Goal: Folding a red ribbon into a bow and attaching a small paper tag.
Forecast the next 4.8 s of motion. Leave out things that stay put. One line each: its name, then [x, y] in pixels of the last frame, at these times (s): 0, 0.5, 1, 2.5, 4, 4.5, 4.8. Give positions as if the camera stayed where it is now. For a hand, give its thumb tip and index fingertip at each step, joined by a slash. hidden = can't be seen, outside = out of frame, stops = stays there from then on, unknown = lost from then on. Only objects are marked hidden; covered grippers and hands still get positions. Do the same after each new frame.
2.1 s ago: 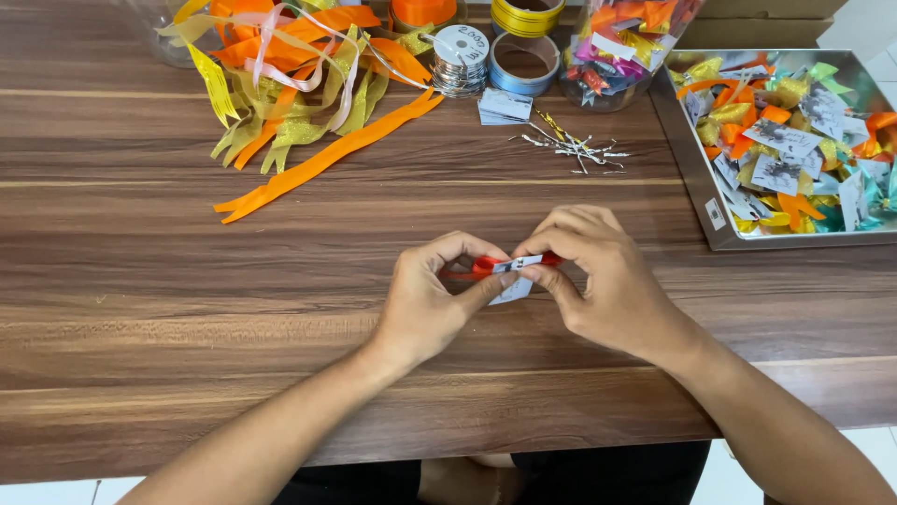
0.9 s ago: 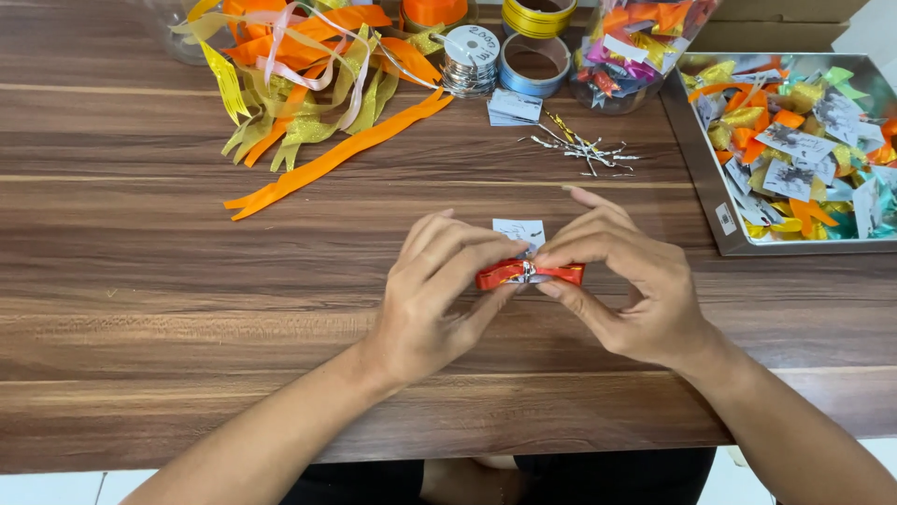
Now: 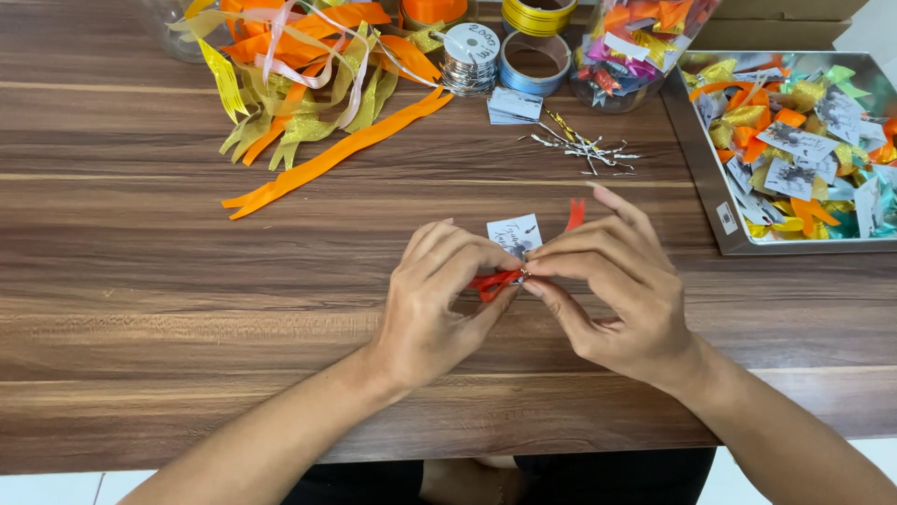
red ribbon bow with paper tag: [521, 271] [523, 273] [528, 278] [532, 285] [547, 294] stops
left hand: [523, 281]/[513, 266] [521, 289]/[512, 271] [520, 291]/[528, 276] [530, 288]/[529, 278] [535, 332]/[537, 318] [517, 354]/[543, 340] [545, 324]/[533, 318]
right hand: [525, 275]/[535, 276] [537, 269]/[540, 286] [537, 271]/[538, 286] [540, 267]/[546, 269] [560, 297]/[548, 270] [564, 308]/[565, 317] [560, 315]/[554, 311]

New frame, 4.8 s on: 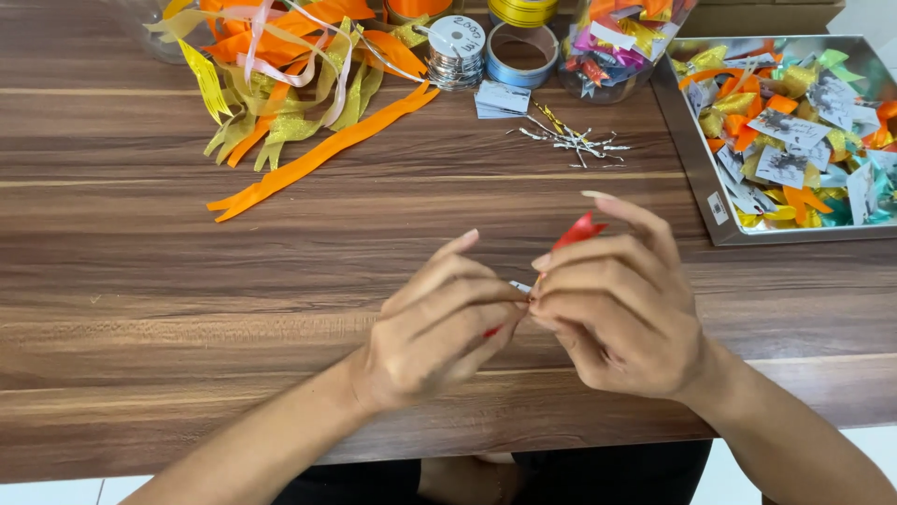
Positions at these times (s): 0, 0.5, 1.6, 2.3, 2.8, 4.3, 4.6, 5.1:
red ribbon bow with paper tag: [527, 292] [530, 292] [517, 299] [522, 304] [529, 287] [537, 326] [542, 324] [535, 311]
left hand: [526, 323]/[514, 318] [517, 325]/[510, 318] [518, 361]/[527, 347] [515, 350]/[510, 357] [529, 311]/[519, 298] [530, 352]/[508, 376] [531, 343]/[529, 349] [527, 328]/[520, 313]
right hand: [540, 315]/[535, 310] [535, 319]/[537, 307] [541, 312]/[529, 318] [542, 311]/[538, 299] [535, 296]/[540, 277] [534, 339]/[543, 334] [540, 338]/[561, 334] [540, 309]/[547, 315]

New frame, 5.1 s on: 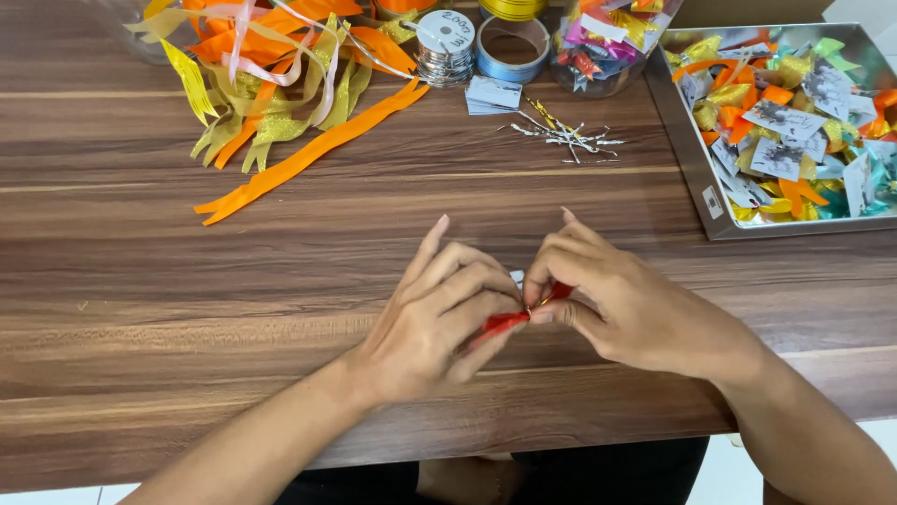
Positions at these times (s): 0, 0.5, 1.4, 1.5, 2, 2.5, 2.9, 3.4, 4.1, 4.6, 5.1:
red ribbon bow with paper tag: [526, 310] [523, 312] [515, 265] [517, 269] [526, 263] [529, 255] [513, 266] [501, 278] [490, 287] stops
left hand: [518, 327]/[510, 312] [518, 320]/[514, 313] [510, 287]/[492, 216] [500, 278]/[505, 241] [495, 272]/[506, 269] [511, 290]/[514, 243] [515, 276]/[506, 250] [494, 272]/[503, 261] [505, 294]/[509, 281] [506, 295]/[517, 289] [503, 281]/[508, 295]
right hand: [531, 309]/[538, 314] [525, 308]/[536, 319] [527, 287]/[520, 259] [528, 285]/[522, 261] [532, 248]/[533, 194] [535, 236]/[568, 169] [517, 253]/[546, 190] [534, 278]/[509, 245] [526, 275]/[508, 267] [528, 268]/[510, 256] [527, 268]/[509, 240]

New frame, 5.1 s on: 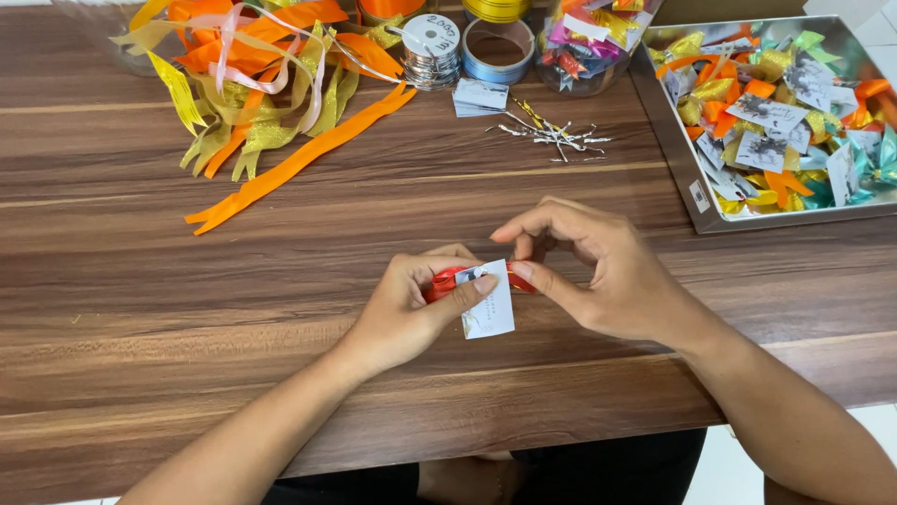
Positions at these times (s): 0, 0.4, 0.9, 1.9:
red ribbon bow with paper tag: [482, 290] [498, 298] [506, 266] [499, 260]
left hand: [492, 282]/[498, 296] [495, 289]/[508, 304] [474, 258]/[477, 246] [469, 248]/[471, 264]
right hand: [515, 268]/[496, 242] [514, 272]/[490, 247] [515, 275]/[502, 204] [508, 260]/[511, 174]

